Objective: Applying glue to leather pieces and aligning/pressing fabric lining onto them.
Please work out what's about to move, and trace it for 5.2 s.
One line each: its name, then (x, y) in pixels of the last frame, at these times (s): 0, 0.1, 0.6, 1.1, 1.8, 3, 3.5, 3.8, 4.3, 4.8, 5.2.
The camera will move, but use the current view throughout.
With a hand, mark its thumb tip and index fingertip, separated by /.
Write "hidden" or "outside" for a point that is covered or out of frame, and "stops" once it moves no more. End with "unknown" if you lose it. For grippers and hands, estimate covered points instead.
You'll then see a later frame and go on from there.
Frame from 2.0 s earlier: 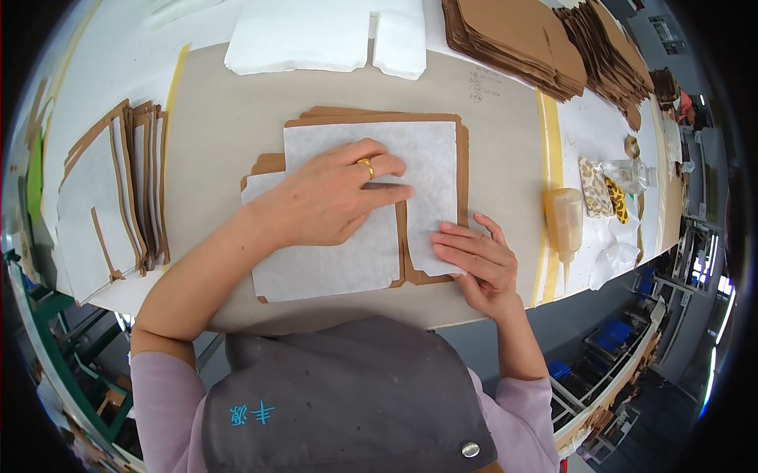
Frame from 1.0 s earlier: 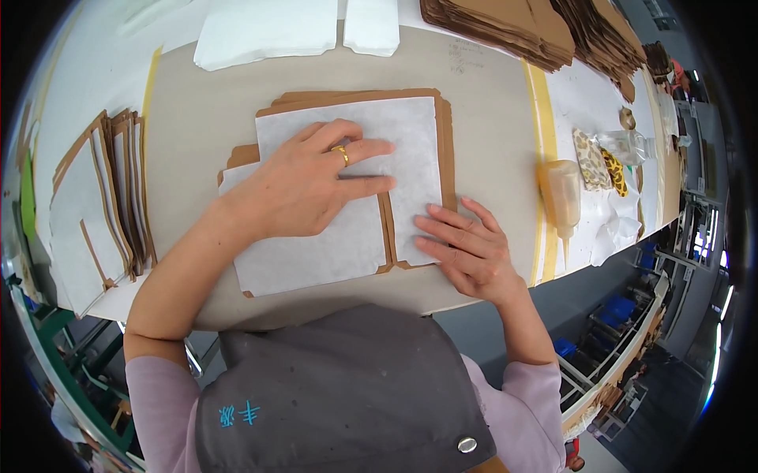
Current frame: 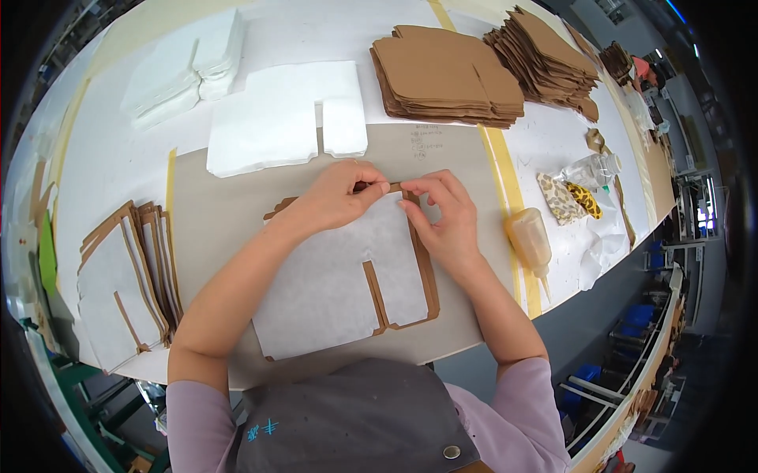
brown leather piece with white lining: (343, 263) (343, 262) (344, 264) (345, 265) (345, 268) (346, 268) (346, 268) (346, 268) (346, 268) (346, 268) (328, 271)
left hand: (386, 189)/(378, 194) (385, 190)/(378, 197) (378, 194)/(375, 199) (384, 193)/(375, 197) (374, 245)/(383, 217) (364, 230)/(357, 180) (339, 225)/(331, 180) (350, 254)/(367, 210) (381, 236)/(398, 191) (357, 325)/(387, 288) (300, 278)/(268, 213)
right hand: (406, 201)/(410, 191) (404, 201)/(406, 190) (400, 210)/(404, 205) (394, 268)/(399, 254) (398, 208)/(405, 201) (408, 223)/(414, 188) (421, 206)/(424, 176) (387, 283)/(386, 225) (419, 365)/(413, 311) (390, 212)/(391, 186) (398, 182)/(399, 178)

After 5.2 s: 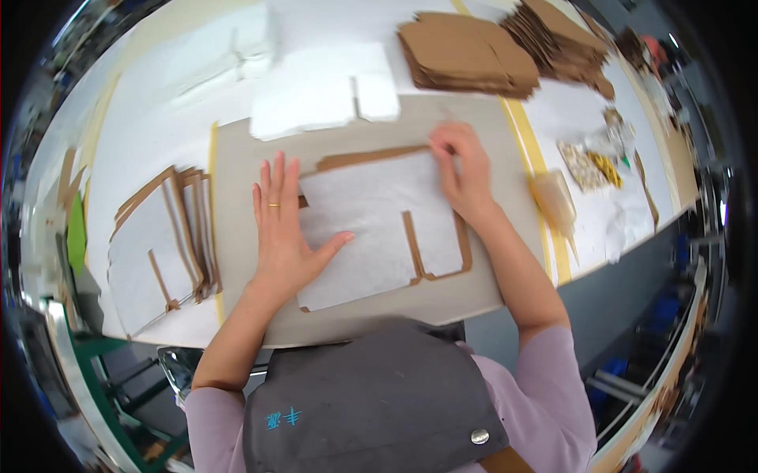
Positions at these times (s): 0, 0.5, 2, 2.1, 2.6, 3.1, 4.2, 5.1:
brown leather piece with white lining: (373, 222) (175, 254) (145, 251) stops
plastic glue squeeze bottle: (554, 203) (554, 203) (597, 208) (569, 208) (534, 192) (524, 191) (425, 183) (384, 190)
left hand: (344, 233)/(319, 164) (134, 297)/(133, 283) (236, 256)/(238, 264) (291, 247)/(283, 261) (316, 229)/(284, 248) (293, 215)/(289, 233) (298, 212)/(298, 222) (281, 196)/(281, 206)
right hand: (437, 144)/(437, 140) (208, 150)/(209, 129) (609, 222)/(594, 196) (576, 226)/(569, 200) (536, 220)/(545, 198) (530, 213)/(543, 196) (426, 210)/(459, 179) (395, 221)/(411, 169)

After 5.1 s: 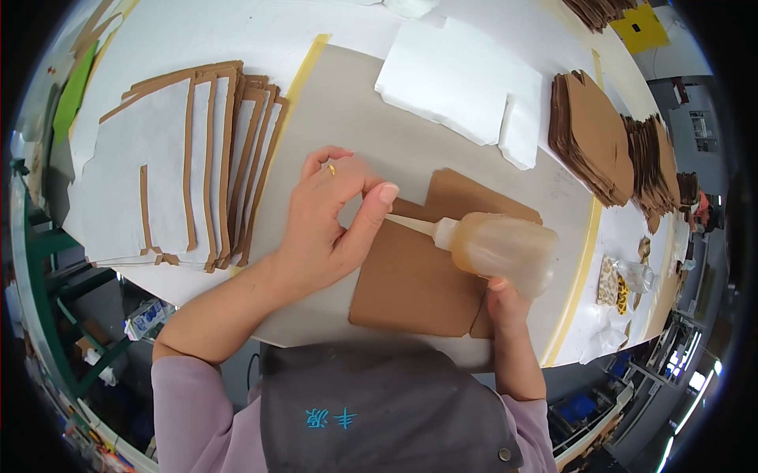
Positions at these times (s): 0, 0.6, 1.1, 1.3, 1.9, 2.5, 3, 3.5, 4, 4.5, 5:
plastic glue squeeze bottle: (500, 250) (587, 240) (599, 224) (596, 230) (561, 337) (570, 272) (567, 307) (548, 306) (510, 350) (604, 284) (579, 283)
left hand: (386, 193)/(376, 203) (372, 165)/(366, 185) (348, 141)/(336, 177) (344, 138)/(333, 173) (346, 131)/(332, 167) (353, 137)/(338, 172) (355, 138)/(340, 173) (364, 143)/(345, 175) (382, 136)/(365, 163) (384, 147)/(368, 165) (389, 122)/(384, 106)
right hand: (486, 279)/(510, 222) (607, 263)/(589, 224) (611, 232)/(604, 214) (603, 238)/(602, 218) (560, 349)/(573, 319) (562, 293)/(576, 256) (566, 321)/(575, 292) (541, 320)/(558, 290) (492, 377)/(521, 322) (609, 303)/(613, 278) (446, 132)/(448, 110)

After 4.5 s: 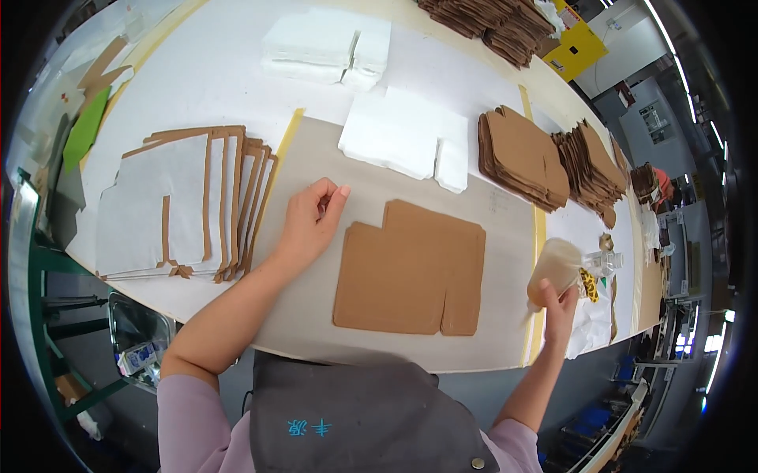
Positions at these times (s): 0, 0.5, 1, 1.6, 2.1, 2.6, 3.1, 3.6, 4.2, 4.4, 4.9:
plastic glue squeeze bottle: (555, 270) (540, 281) stops
white fabric lining sheet: hidden (408, 132) (401, 126) (419, 137) (416, 137) (452, 53) (469, 18) (409, 156) (400, 155) stops
left hand: (345, 189)/(335, 206) (347, 169)/(342, 159) (391, 138)/(384, 74) (380, 143)/(382, 135) (407, 123)/(398, 117) (447, 3)/outside (428, 15)/(424, 0) (364, 170)/(373, 162) (361, 158)/(341, 135) (357, 158)/(346, 124) (397, 171)/(445, 175)
right hand: (561, 279)/(562, 261) (392, 177)/(390, 159) (409, 118)/(405, 120) (463, 209)/(466, 180) (474, 174)/(475, 175) (545, 70)/(542, 64) (528, 67)/(527, 52) (474, 197)/(466, 186) (445, 188)/(457, 195) (442, 186)/(454, 186) (440, 188)/(455, 179)

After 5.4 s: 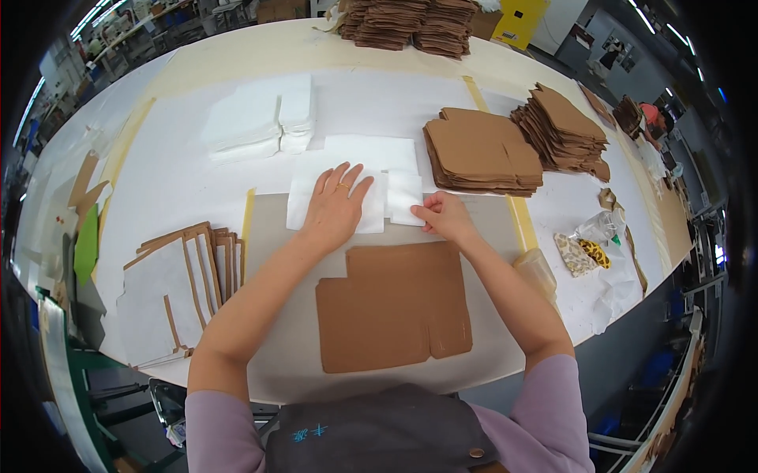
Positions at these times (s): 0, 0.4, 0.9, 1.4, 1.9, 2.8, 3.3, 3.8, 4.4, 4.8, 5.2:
white fabric lining sheet: (355, 193) (356, 198) (359, 205) (393, 315) (388, 288) (389, 292) (394, 286) (389, 288) stops
left hand: (350, 206)/(374, 185) (322, 218)/(296, 190) (308, 220)/(283, 198) (331, 346)/(345, 330) (326, 317)/(339, 296) (329, 325)/(337, 307) (325, 322)/(332, 304) (321, 321)/(326, 301) (325, 324)/(332, 303) (330, 332)/(344, 307) (325, 326)/(332, 303)
right hand: (409, 208)/(421, 209) (410, 198)/(422, 206) (428, 203)/(438, 184) (463, 329)/(457, 307) (459, 297)/(453, 268) (456, 294)/(447, 268) (451, 291)/(442, 266) (448, 288)/(438, 265) (459, 290)/(450, 267) stops

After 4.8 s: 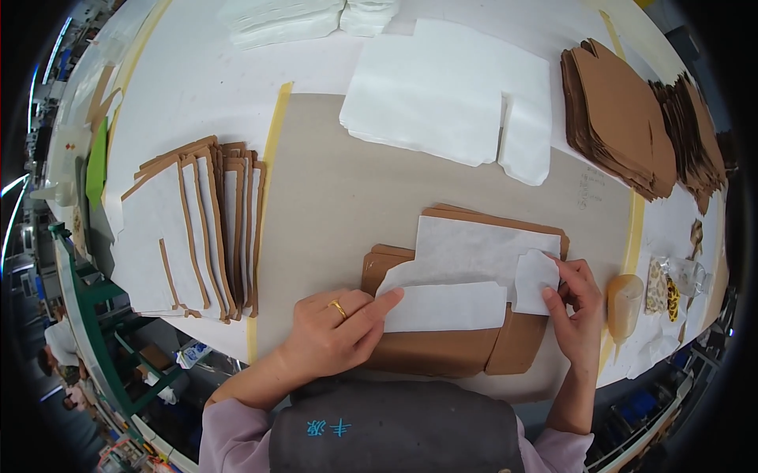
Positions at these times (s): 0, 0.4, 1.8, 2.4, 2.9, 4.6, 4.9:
white fabric lining sheet: (468, 270) (465, 270) (471, 265) (472, 266) (475, 259) (492, 285) (491, 283)
left hand: (373, 311)/(400, 291) (368, 301)/(385, 275) (411, 304)/(435, 247) (439, 316)/(447, 250) (448, 320)/(442, 251) (509, 287)/(545, 258) (513, 284)/(548, 253)
right hand: (546, 292)/(548, 259) (547, 293)/(548, 259) (541, 292)/(541, 260) (540, 291)/(544, 260) (542, 289)/(544, 259) (516, 361)/(510, 353) (510, 380)/(502, 365)

